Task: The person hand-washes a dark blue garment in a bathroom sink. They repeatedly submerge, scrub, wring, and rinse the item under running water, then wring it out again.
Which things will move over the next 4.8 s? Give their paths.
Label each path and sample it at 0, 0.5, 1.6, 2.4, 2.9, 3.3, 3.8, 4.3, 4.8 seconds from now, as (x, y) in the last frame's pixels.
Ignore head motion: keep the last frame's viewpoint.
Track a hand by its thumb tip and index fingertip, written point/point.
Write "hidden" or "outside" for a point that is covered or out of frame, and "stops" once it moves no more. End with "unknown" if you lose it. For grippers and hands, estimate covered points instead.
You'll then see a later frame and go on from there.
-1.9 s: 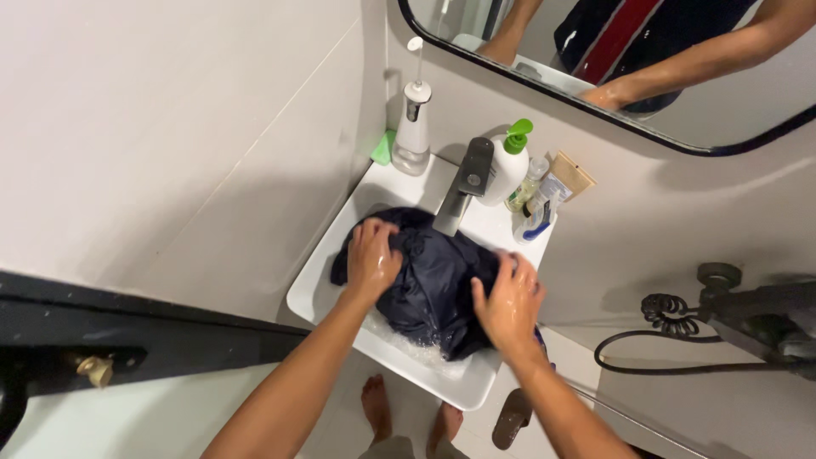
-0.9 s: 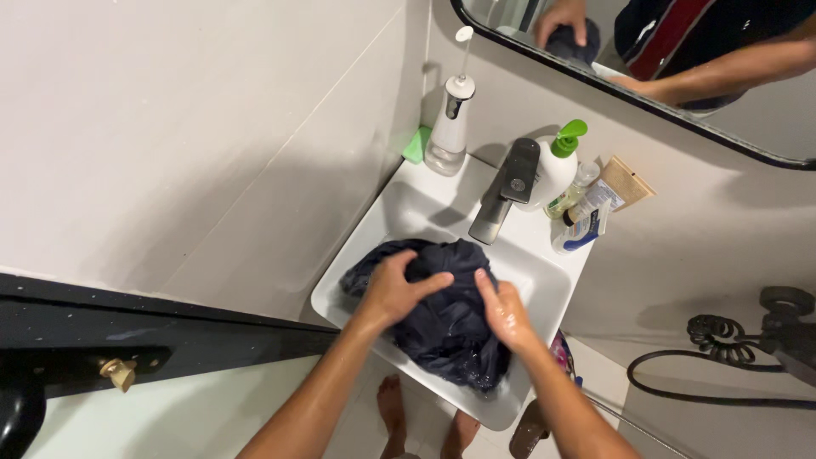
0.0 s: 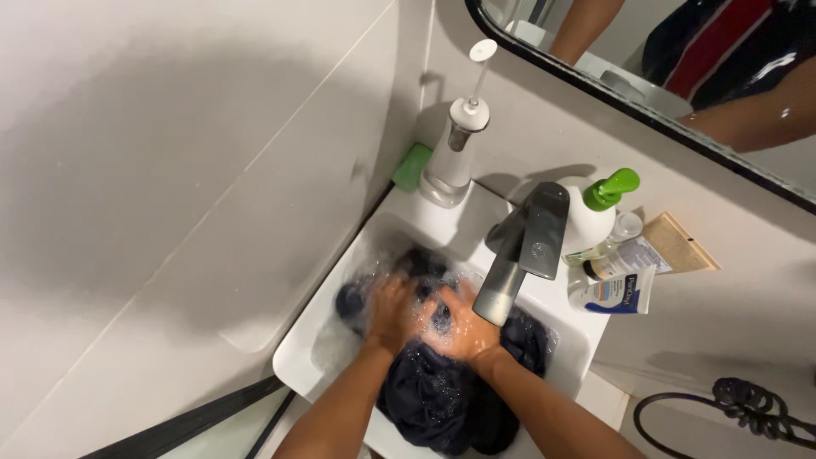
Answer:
dark blue garment: (440, 363) (433, 363) (438, 333) (432, 352) (429, 352) (435, 343) (428, 319) (441, 339) (450, 333)
left hand: (435, 305)/(418, 280) (424, 312)/(390, 268) (438, 328)/(388, 302) (419, 322)/(376, 287) (427, 321)/(418, 295) (433, 313)/(407, 282) (419, 319)/(379, 296) (425, 350)/(380, 310) (402, 362)/(386, 326)
right hand: (424, 332)/(440, 293) (433, 358)/(470, 300) (418, 379)/(468, 327) (445, 380)/(474, 312) (428, 364)/(448, 318) (435, 366)/(474, 315) (436, 358)/(473, 316) (479, 388)/(501, 336) (515, 424)/(541, 390)

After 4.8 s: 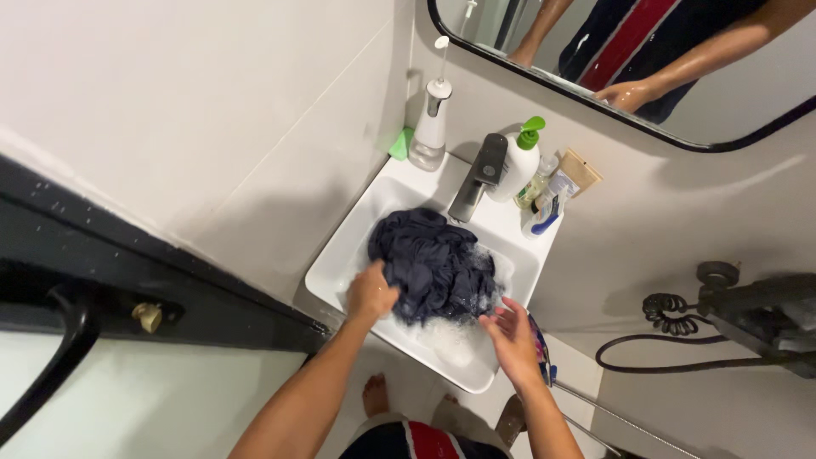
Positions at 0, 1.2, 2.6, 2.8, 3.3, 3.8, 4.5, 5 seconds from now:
dark blue garment: (431, 268) outside outside outside (243, 443) (248, 414) (218, 389) (166, 398)
round metal drain stopper: hidden (411, 281) (411, 281) (411, 281) (416, 276) (412, 268) (424, 270) (424, 270)
left hand: (395, 292)/(381, 268) outside outside outside outside/(195, 446) (218, 445)/(210, 422) (175, 422)/(184, 375) outside/(93, 423)
right hand: (484, 322)/(503, 302) (298, 392)/(294, 364) outside outside (423, 287)/(416, 268) (418, 260)/(418, 257) (390, 389)/(377, 343) (263, 422)/(255, 387)

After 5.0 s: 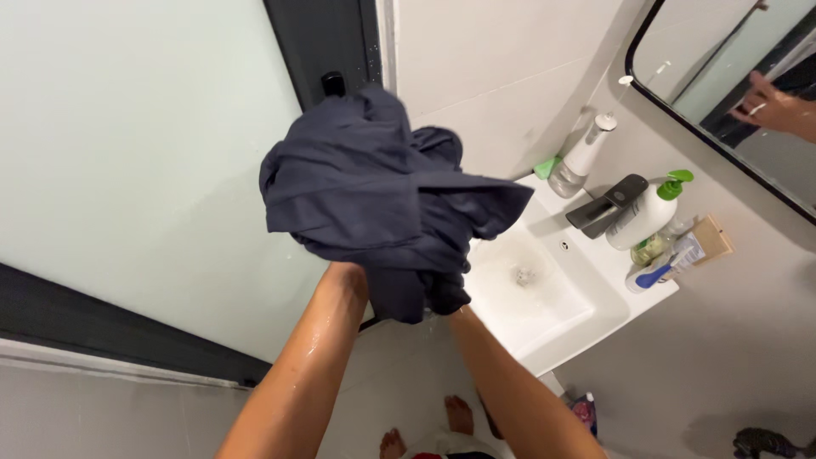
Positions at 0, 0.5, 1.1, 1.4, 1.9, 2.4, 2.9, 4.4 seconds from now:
dark blue garment: (380, 198) (393, 287) (419, 411) outside outside outside outside (466, 450)
left hand: (376, 176)/(390, 153) (380, 261)/(390, 248) (356, 418)/(357, 395) outside/(319, 430) outside/(415, 450) outside outside (441, 429)/(474, 425)
right hand: (403, 265)/(407, 242) (461, 314)/(452, 305) (498, 363)/(486, 355) (440, 407)/(428, 400) outside outside outside outside

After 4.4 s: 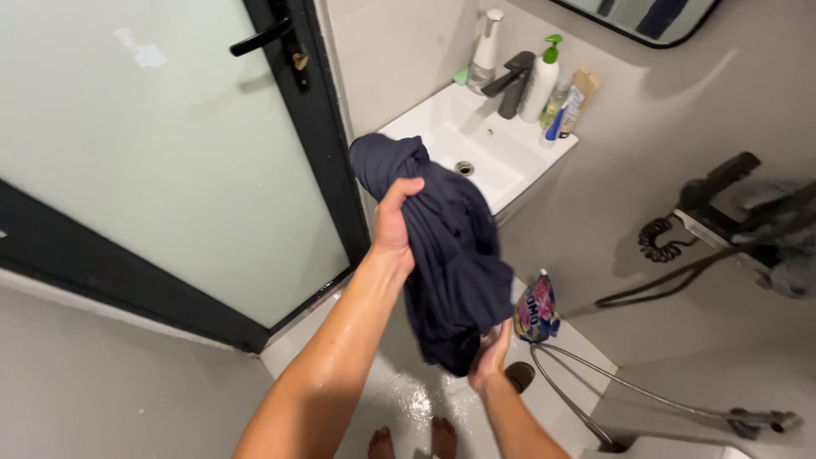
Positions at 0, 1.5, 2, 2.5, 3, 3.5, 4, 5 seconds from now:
dark blue garment: (446, 249) (441, 112) (438, 168) (432, 168) (426, 182) (429, 184) (433, 195) (436, 168)
left hand: (417, 183)/(440, 184) (427, 70)/(434, 77) (442, 159)/(432, 161) (437, 150)/(412, 127) (435, 155)/(425, 167) (435, 157)/(425, 169) (432, 159)/(424, 166) (402, 154)/(379, 145)
right hand: (512, 315)/(477, 313) (465, 114)/(460, 110) (467, 193)/(466, 172) (442, 174)/(453, 156) (446, 164)/(452, 169) (453, 163)/(456, 167) (478, 197)/(475, 204) (468, 184)/(469, 195)

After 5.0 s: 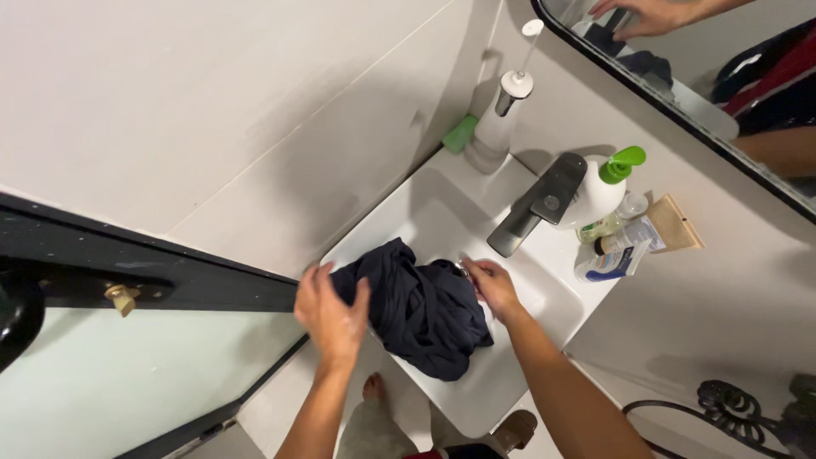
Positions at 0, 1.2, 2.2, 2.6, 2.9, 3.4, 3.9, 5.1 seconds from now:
dark blue garment: (414, 310) (432, 296) (466, 283) (463, 278) (470, 282) (470, 289) (462, 268) (440, 299)
left hand: (364, 286)/(331, 270) (481, 245)/(464, 237) (483, 248)/(467, 228) (483, 246)/(463, 217) (486, 285)/(471, 245) (506, 271)/(493, 230) (500, 263)/(494, 255) (418, 285)/(416, 270)
right hand: (468, 265)/(468, 274) (409, 345)/(481, 312) (465, 282)/(493, 252) (490, 272)/(509, 254) (583, 220)/(552, 224) (535, 276)/(537, 277) (426, 292)/(497, 282) (444, 307)/(474, 308)

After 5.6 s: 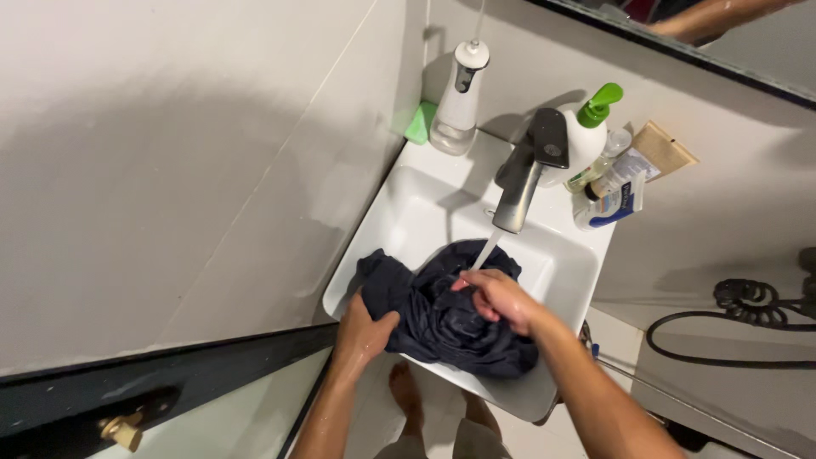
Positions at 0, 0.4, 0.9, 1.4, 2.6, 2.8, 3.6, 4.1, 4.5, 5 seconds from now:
dark blue garment: (449, 310) (442, 300) (448, 311) (443, 297) (431, 284) (429, 283) (440, 270) (442, 267) (445, 276) (446, 284)
left hand: (396, 312)/(374, 283) (424, 254)/(408, 244) (433, 244)/(420, 247) (448, 256)/(425, 244) (441, 260)/(438, 236) (443, 244)/(431, 233) (435, 240)/(421, 241) (435, 267)/(385, 245) (448, 259)/(417, 230) (453, 331)/(431, 294)
right hand: (462, 273)/(460, 289) (426, 284)/(437, 250) (441, 258)/(440, 244) (424, 309)/(449, 273) (449, 274)/(463, 259) (446, 258)/(464, 227) (447, 267)/(461, 249) (467, 302)/(491, 278) (491, 312)/(514, 327) (485, 350)/(497, 333)

